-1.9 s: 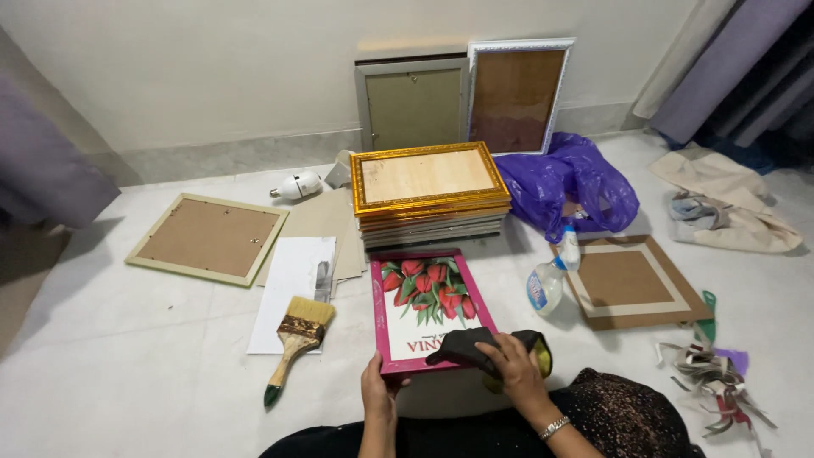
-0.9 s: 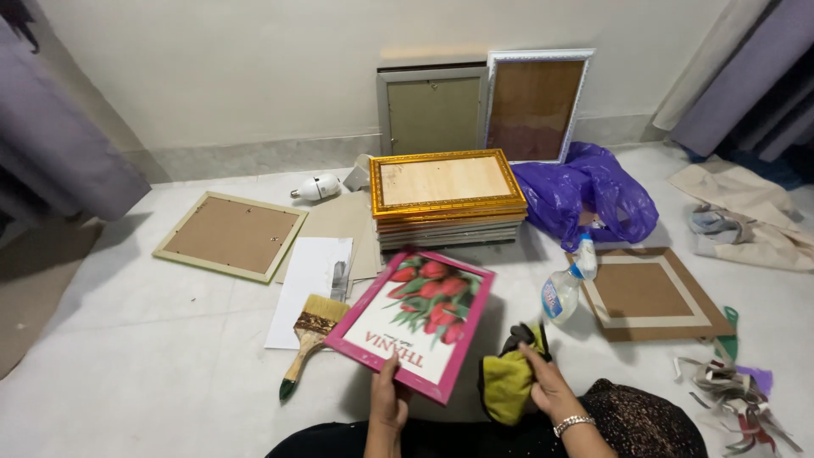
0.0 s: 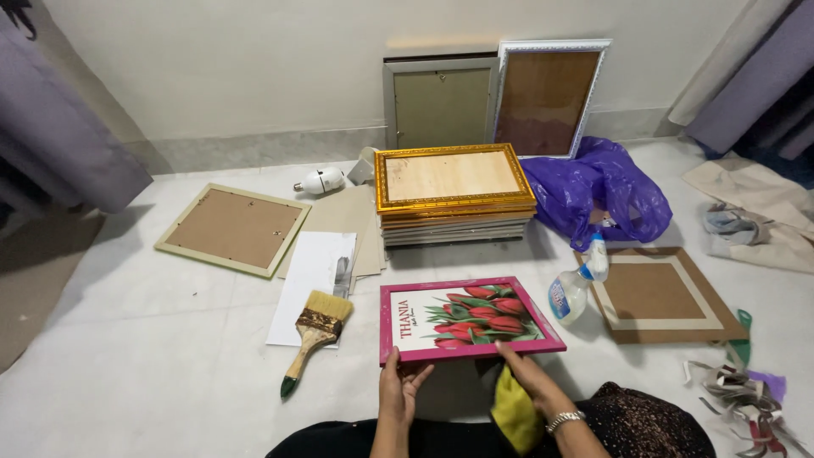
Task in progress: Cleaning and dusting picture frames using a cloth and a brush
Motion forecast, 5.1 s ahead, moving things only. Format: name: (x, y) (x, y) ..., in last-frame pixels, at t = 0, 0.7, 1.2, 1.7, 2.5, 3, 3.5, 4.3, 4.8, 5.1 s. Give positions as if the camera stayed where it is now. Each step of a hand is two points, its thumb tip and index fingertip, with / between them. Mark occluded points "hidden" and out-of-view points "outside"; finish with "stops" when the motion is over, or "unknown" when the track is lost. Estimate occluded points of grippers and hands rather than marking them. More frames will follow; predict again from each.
pink picture frame with tulip print and black-edged back: (463, 317) (465, 318) (457, 327) (460, 330) (452, 328) (467, 313) (454, 310) (446, 311) stops
yellow and dark grey cleaning cloth: (514, 407) (434, 353) (552, 357) (449, 353) (532, 387) (496, 405) (463, 423) (518, 347) (496, 349) (503, 356)
left hand: (393, 350)/(408, 348) (383, 361)/(404, 356) (380, 365)/(398, 358) (375, 371)/(395, 362) (369, 359)/(394, 353) (407, 353)/(421, 343) (414, 355)/(430, 348) (397, 353)/(418, 345) (398, 357)/(416, 349) (403, 357)/(422, 351)
right hand: (499, 345)/(498, 366) (386, 376)/(389, 352) (511, 345)/(520, 338) (424, 378)/(428, 355) (535, 337)/(522, 341) (509, 366)/(498, 357) (455, 373)/(454, 366) (472, 348)/(487, 334) (462, 365)/(466, 346) (470, 365)/(476, 349)

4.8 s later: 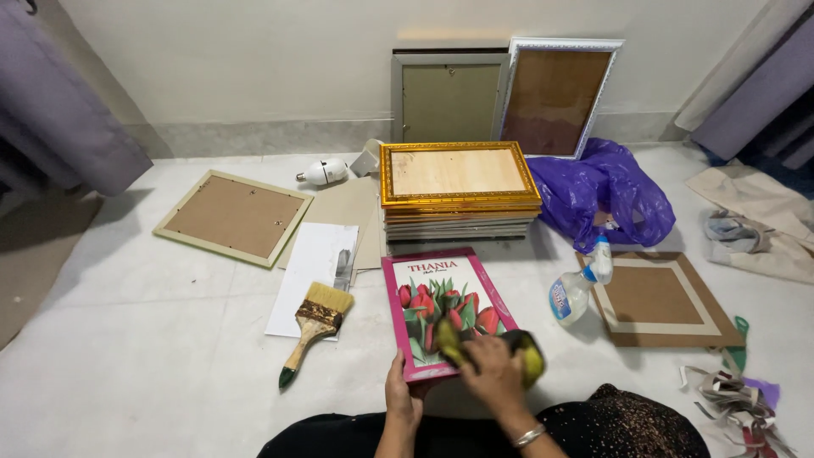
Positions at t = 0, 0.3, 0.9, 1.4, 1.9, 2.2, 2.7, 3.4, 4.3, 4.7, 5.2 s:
pink picture frame with tulip print and black-edged back: (450, 309) (445, 310) (449, 313) (446, 322) (446, 298) (453, 312) (454, 328) (444, 330) (458, 325) stops
yellow and dark grey cleaning cloth: (496, 347) (503, 354) (533, 361) (512, 349) (533, 335) (529, 360) (525, 379) (580, 348) (556, 355) (563, 361) (557, 355)
left hand: (398, 354)/(415, 345) (402, 353)/(421, 347) (413, 359)/(427, 354) (428, 373)/(437, 367) (418, 356)/(413, 339) (390, 336)/(346, 304) (387, 342)/(374, 332) (379, 340)/(367, 330) (393, 354)/(378, 331) (397, 365)/(367, 343) (381, 365)/(364, 351)
right hand: (462, 362)/(465, 343) (469, 363)/(476, 347) (539, 351)/(535, 326) (498, 381)/(480, 345) (518, 326)/(521, 314) (534, 326)/(530, 311) (518, 324)/(528, 321) (579, 334)/(570, 311) (556, 336)/(560, 328) (542, 370)/(540, 335) (559, 359)/(578, 330)

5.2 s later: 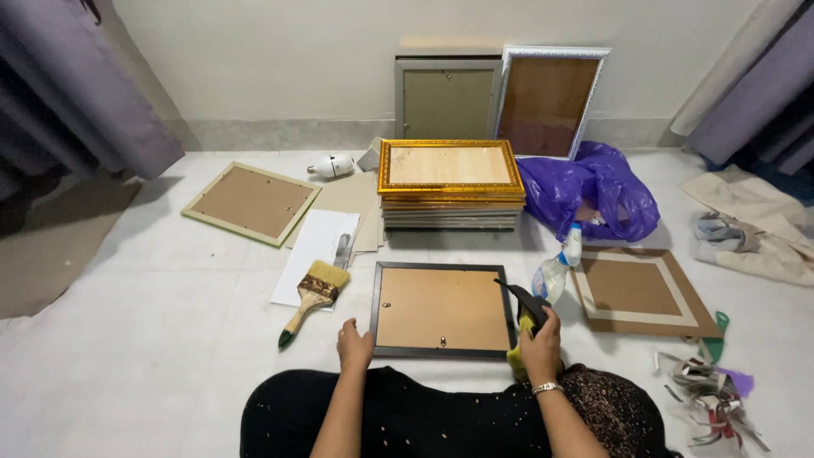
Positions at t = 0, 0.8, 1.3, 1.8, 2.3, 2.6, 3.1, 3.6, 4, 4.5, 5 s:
yellow and dark grey cleaning cloth: (527, 331) (514, 317) (559, 337) (570, 339) stops
wide wooden paintbrush with green tip: (314, 298) (316, 294) (315, 300) (340, 264) (427, 304) (496, 317) (337, 316) (474, 313) (361, 275) (448, 284) (474, 257)
left hand: (367, 333)/(353, 321) (307, 320)/(301, 313) (300, 327)/(295, 316) (321, 283)/(308, 282) (415, 290)/(407, 273) (486, 302)/(478, 289) (344, 299)/(335, 298) (455, 292)/(444, 287) (372, 260)/(362, 259) (440, 266)/(427, 259) (466, 241)/(456, 234)
right hand: (526, 333)/(545, 307) (516, 329)/(514, 301) (524, 342)/(543, 324) (519, 336)/(517, 314) (523, 324)/(543, 318) (526, 334)/(542, 316) (521, 334)/(540, 321) (522, 333)/(539, 316) (521, 331)/(538, 318) (523, 331)/(533, 311) (520, 332)/(534, 313)

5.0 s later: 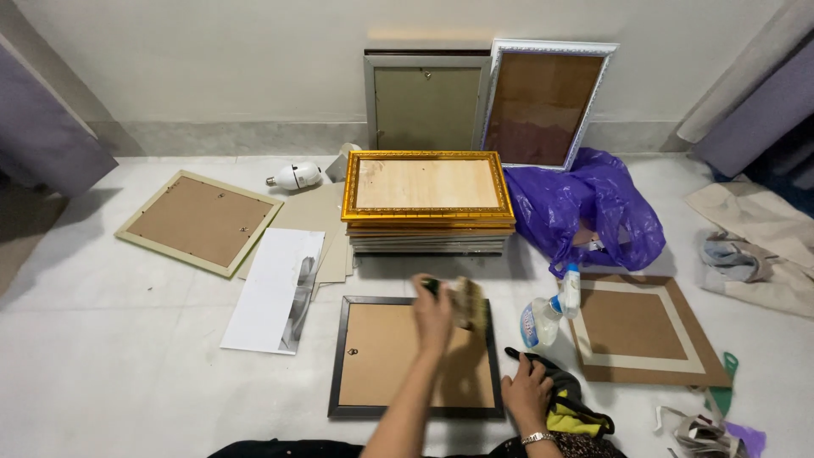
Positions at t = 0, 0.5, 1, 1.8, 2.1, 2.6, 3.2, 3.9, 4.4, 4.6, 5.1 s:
wide wooden paintbrush with green tip: (455, 299) (306, 309) (321, 295) (395, 318) (356, 310) (473, 291) (415, 292) (324, 354) (467, 391) (426, 392) (374, 372)
left hand: (445, 287)/(433, 279) (293, 296)/(277, 295) (324, 299)/(315, 280) (388, 295)/(398, 298) (351, 318)/(354, 283) (462, 269)/(474, 281) (408, 287)/(400, 277) (312, 339)/(300, 327) (451, 377)/(443, 359) (407, 380)/(408, 355) (372, 362)/(363, 342)

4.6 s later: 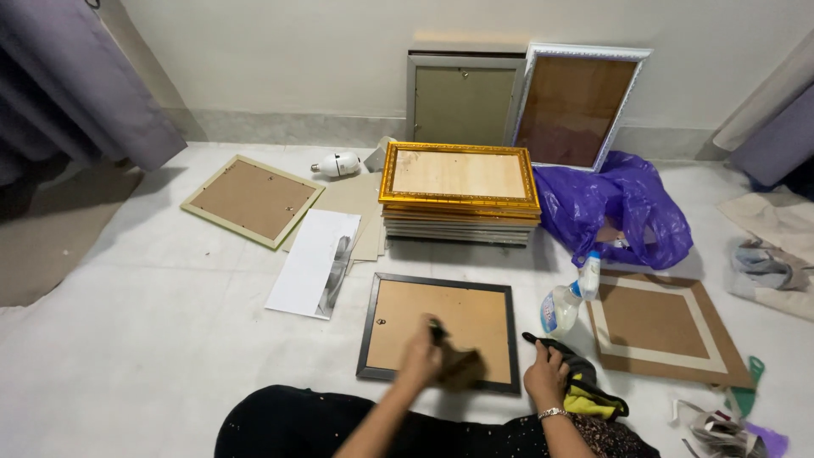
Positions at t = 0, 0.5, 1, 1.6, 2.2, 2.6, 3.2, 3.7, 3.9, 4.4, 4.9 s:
wide wooden paintbrush with green tip: (453, 356) (408, 330) (324, 315) (472, 296) (462, 284) (380, 289) (473, 330) (402, 312) (489, 356) (325, 323) (365, 301)
left hand: (436, 345)/(438, 321) (407, 321)/(400, 303) (327, 306)/(314, 298) (457, 283)/(447, 271) (452, 272)/(442, 263) (359, 278)/(342, 273) (456, 312)/(447, 301) (387, 299)/(379, 290) (473, 339)/(463, 326) (322, 319)/(307, 305) (360, 287)/(354, 268)

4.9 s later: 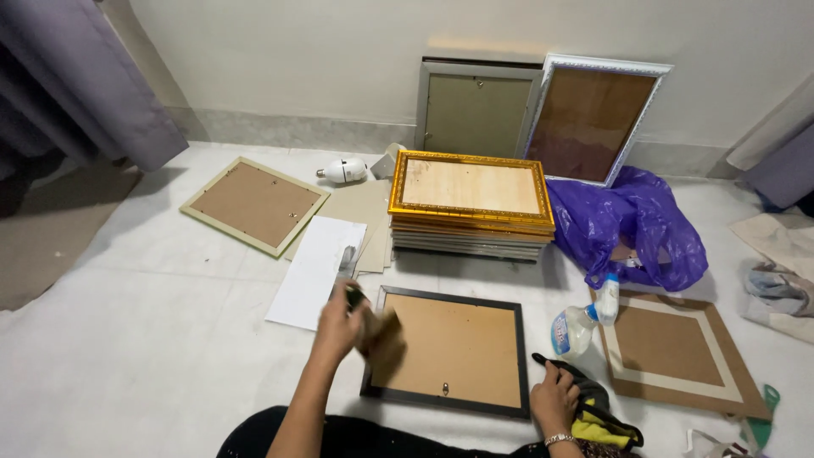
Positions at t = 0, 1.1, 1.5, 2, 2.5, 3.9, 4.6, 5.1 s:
wide wooden paintbrush with green tip: (370, 321) (494, 321) (329, 309) (457, 376) (519, 377) (399, 266) (432, 309) (468, 338)
left hand: (365, 305)/(359, 285) (478, 308)/(468, 297) (329, 314)/(324, 291) (445, 388)/(445, 357) (334, 367)/(324, 355) (359, 366)/(308, 358) stops
right hand: (542, 386)/(550, 363) (536, 385)/(544, 362) (537, 385)/(545, 362) (460, 371)/(444, 349) (510, 387)/(511, 374) (391, 267)/(394, 255) (439, 312)/(433, 297) (464, 339)/(469, 330)

